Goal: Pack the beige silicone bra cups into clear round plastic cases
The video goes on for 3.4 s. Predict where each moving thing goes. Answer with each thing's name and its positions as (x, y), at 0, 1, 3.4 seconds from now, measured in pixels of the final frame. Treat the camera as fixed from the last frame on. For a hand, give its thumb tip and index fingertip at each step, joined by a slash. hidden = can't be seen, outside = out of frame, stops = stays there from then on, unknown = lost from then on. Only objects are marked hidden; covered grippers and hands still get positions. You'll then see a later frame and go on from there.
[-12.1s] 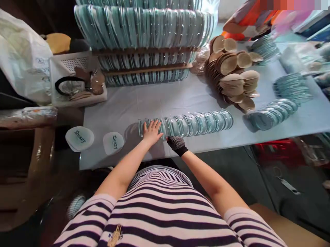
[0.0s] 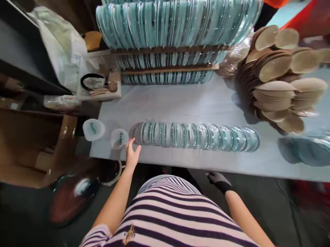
left hand: (138, 143)/(135, 136) (195, 142)/(199, 131) (203, 142)/(205, 130)
right hand: (203, 171)/(204, 177) (236, 112)/(239, 107) (208, 131)/(208, 130)

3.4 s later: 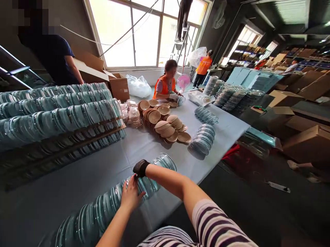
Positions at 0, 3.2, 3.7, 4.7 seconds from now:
left hand: (140, 192)/(138, 178) (159, 181)/(156, 168) (160, 181)/(156, 168) (167, 174)/(162, 163)
right hand: (137, 178)/(137, 176) (157, 166)/(156, 166) (167, 187)/(166, 187) (170, 171)/(170, 171)

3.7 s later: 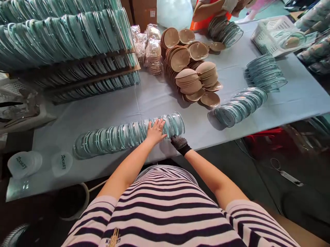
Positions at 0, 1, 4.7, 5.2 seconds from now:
stack of white printed label inserts: (62, 163) (62, 163) (144, 142) (149, 145)
left hand: (166, 134)/(165, 122) (175, 130)/(173, 120) unknown
right hand: (172, 140)/(171, 139) (179, 129)/(180, 129) (156, 147)/(158, 148) (159, 151)/(158, 147)

